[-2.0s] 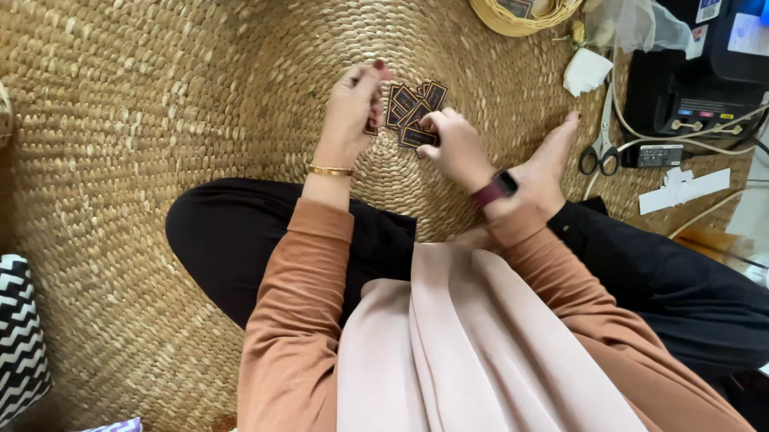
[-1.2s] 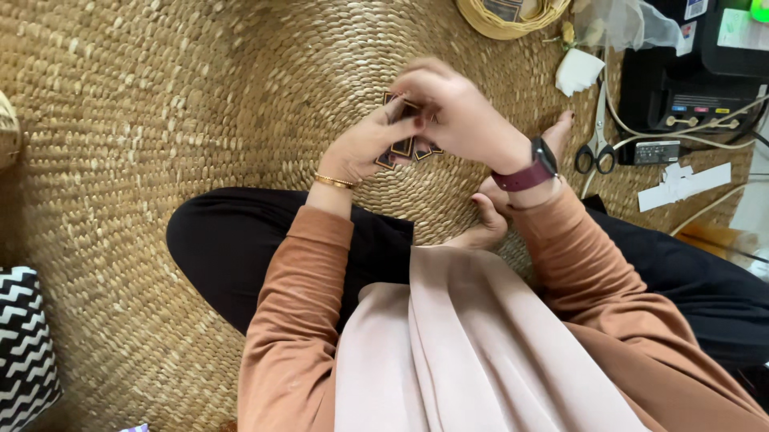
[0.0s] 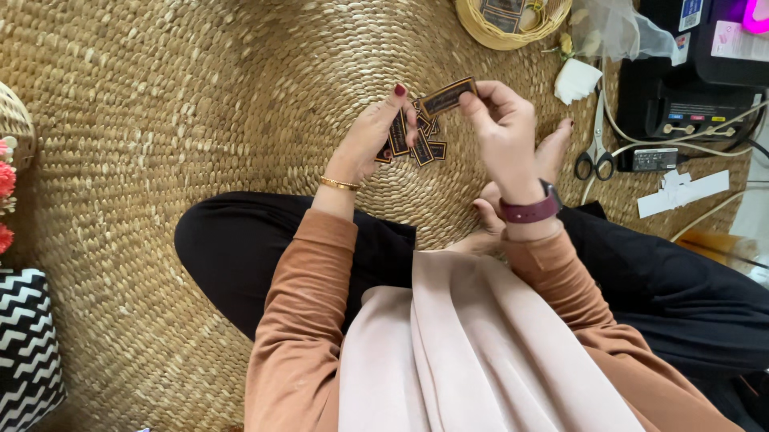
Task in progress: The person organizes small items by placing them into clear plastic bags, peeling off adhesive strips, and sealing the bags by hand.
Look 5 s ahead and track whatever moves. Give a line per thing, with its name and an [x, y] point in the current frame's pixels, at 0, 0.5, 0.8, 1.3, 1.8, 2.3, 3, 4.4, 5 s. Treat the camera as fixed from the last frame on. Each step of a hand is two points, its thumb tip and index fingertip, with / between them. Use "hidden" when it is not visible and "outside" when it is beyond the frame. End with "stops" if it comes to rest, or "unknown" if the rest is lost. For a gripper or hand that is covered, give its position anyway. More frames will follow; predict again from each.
stack of black and gold labels: [396, 134] [397, 154] [395, 131] [398, 120] [397, 138] [381, 129] [376, 127] [392, 139] [387, 121]
left hand: [403, 91]/[418, 128] [407, 94]/[424, 125] [387, 82]/[428, 115] [395, 94]/[411, 94] [417, 105]/[421, 110] [376, 84]/[397, 108] [381, 81]/[393, 98] [399, 90]/[424, 124] [390, 89]/[407, 81]
right hand: [466, 101]/[464, 101] [411, 148]/[412, 141] [432, 129]/[433, 106] [423, 148]/[435, 138] [420, 103]/[420, 92] [428, 149]/[431, 146] [412, 152]/[423, 117] [424, 129]/[403, 112] [432, 127]/[441, 123]

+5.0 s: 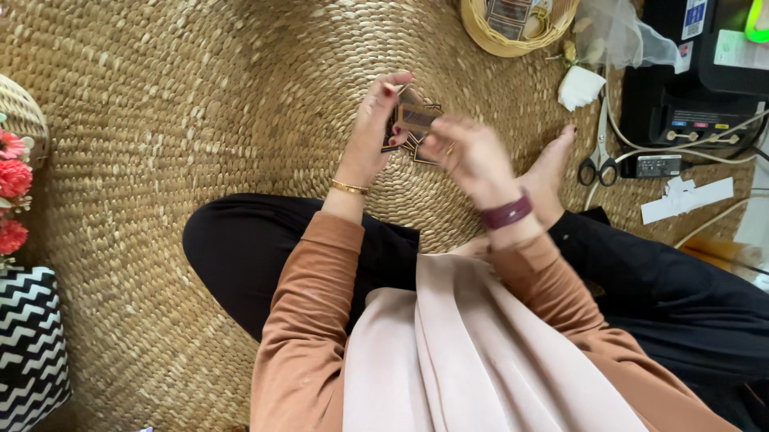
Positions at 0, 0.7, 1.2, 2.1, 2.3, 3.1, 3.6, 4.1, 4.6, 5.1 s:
stack of black and gold labels: [392, 126] [403, 132] [378, 126] [360, 119] [367, 125] [394, 130] [404, 138] [375, 128] [378, 123] [397, 120]
left hand: [394, 95]/[411, 88] [401, 93]/[433, 119] [380, 88]/[392, 100] [361, 82]/[357, 83] [349, 72]/[378, 82] [408, 114]/[413, 104] [415, 114]/[412, 120] [364, 81]/[387, 107] [376, 92]/[391, 109] [418, 96]/[420, 99]
right hand: [435, 132]/[444, 128] [422, 137]/[421, 118] [440, 150]/[436, 139] [423, 126]/[425, 116] [408, 141]/[421, 127] [394, 174]/[396, 91] [391, 174]/[386, 106] [412, 156]/[425, 135] [423, 141]/[429, 140] [420, 119]/[427, 118]

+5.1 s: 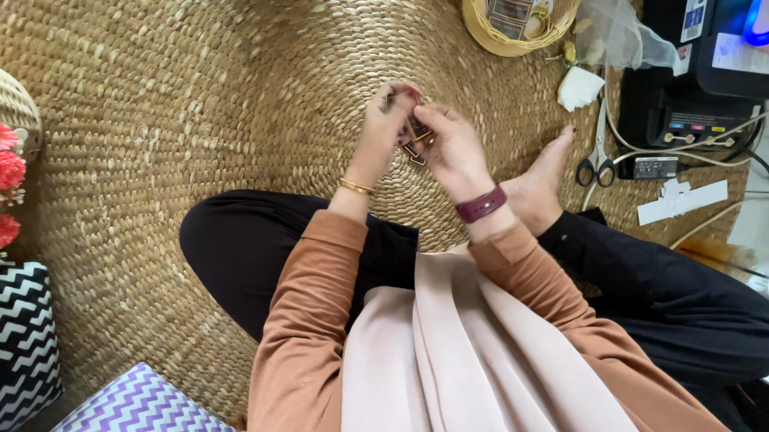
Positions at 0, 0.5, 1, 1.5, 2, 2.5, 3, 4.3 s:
stack of black and gold labels: [396, 118] [370, 109] [373, 116] [410, 139] [407, 128] [380, 113] [384, 112] [391, 108]
left hand: [418, 95]/[420, 97] [370, 83]/[374, 85] [356, 82]/[385, 103] [423, 98]/[436, 120] [424, 143]/[429, 108] [371, 74]/[392, 100] [396, 98]/[404, 90] [421, 121]/[415, 108]
right hand: [419, 117]/[426, 116] [449, 120]/[446, 103] [431, 145]/[446, 121] [445, 136]/[437, 134] [448, 118]/[442, 100] [401, 156]/[404, 147] [401, 122]/[413, 113] [460, 106]/[454, 100]

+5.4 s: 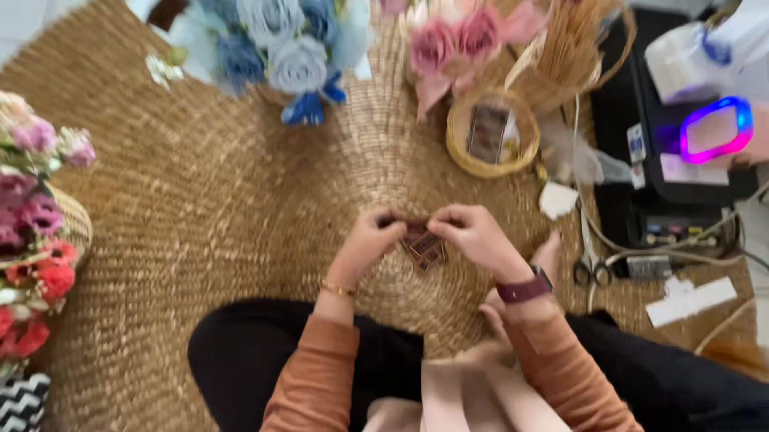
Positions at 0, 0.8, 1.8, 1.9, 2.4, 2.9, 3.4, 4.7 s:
stack of black and gold labels: [389, 223] [388, 232] [391, 245] [379, 235] [381, 239] [374, 239] [397, 260] [386, 232]
left hand: [407, 234]/[410, 227] [385, 206]/[408, 206] [397, 210]/[411, 214] [366, 197]/[397, 207] [376, 205]/[391, 228] [366, 202]/[378, 231] [428, 232]/[429, 238] [382, 211]/[389, 208]
right hand: [432, 235]/[431, 232] [433, 238]/[430, 237] [414, 226]/[411, 199] [425, 238]/[427, 224] [417, 249]/[417, 223] [421, 248]/[421, 222] [418, 238]/[415, 232] [388, 257]/[391, 259]

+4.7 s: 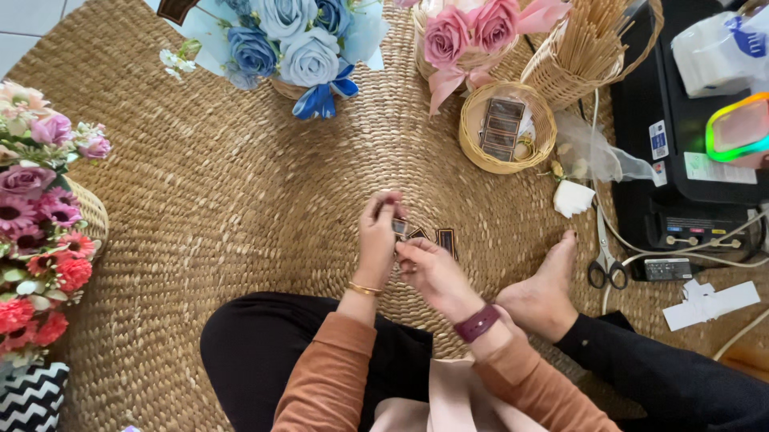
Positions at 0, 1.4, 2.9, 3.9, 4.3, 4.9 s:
stack of black and gold labels: [398, 227] [389, 211] [391, 216] [386, 211] [397, 225] [390, 215]
left hand: [394, 206]/[402, 202] [415, 206]/[405, 191] [411, 204]/[409, 214] [399, 195]/[399, 203] [390, 196]/[411, 210] [409, 210]/[407, 202]
right hand: [399, 253]/[402, 254] [406, 235]/[409, 239] [465, 236]/[468, 231] [452, 253]/[461, 232] [454, 251]/[468, 238] [436, 230]/[438, 213]

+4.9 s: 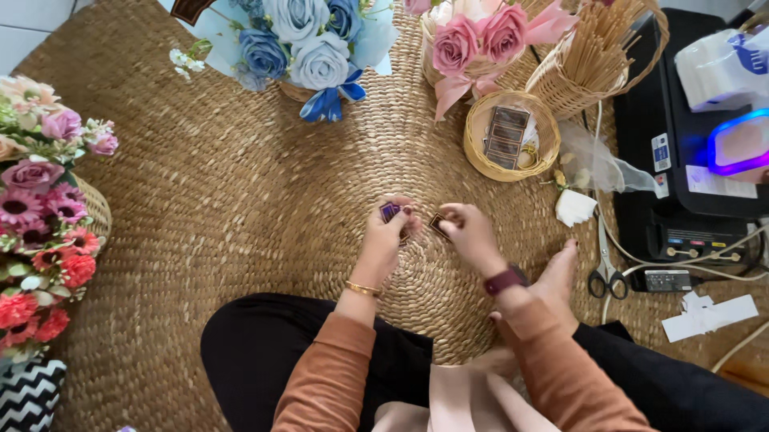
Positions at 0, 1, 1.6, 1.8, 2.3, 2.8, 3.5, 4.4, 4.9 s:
stack of black and gold labels: [393, 218] [425, 236] [403, 239] [398, 241] [405, 230] [407, 223] [424, 252] [403, 253] [397, 253]
small clear zip bag with a label: hidden hidden hidden hidden [497, 178] [432, 208] [466, 241] [439, 265] [430, 264]
clear packet of label sheets: [506, 137] [506, 137] [508, 141] [514, 143] [529, 153] [520, 161] [530, 145] [528, 131] [533, 122]
left hand: [411, 214]/[410, 206] [444, 246]/[433, 240] [405, 209]/[415, 218] [396, 210]/[409, 231] [426, 225]/[422, 235] [433, 223]/[430, 224] [442, 267]/[446, 263] [415, 265]/[411, 262] [407, 262]/[410, 254]
right hand: [438, 235]/[440, 218] [435, 227]/[432, 225] [491, 167]/[526, 136] [505, 155]/[530, 143] [532, 174]/[540, 165] [522, 176]/[533, 171] [483, 241]/[499, 210] [518, 152]/[533, 148] [513, 134]/[533, 135]

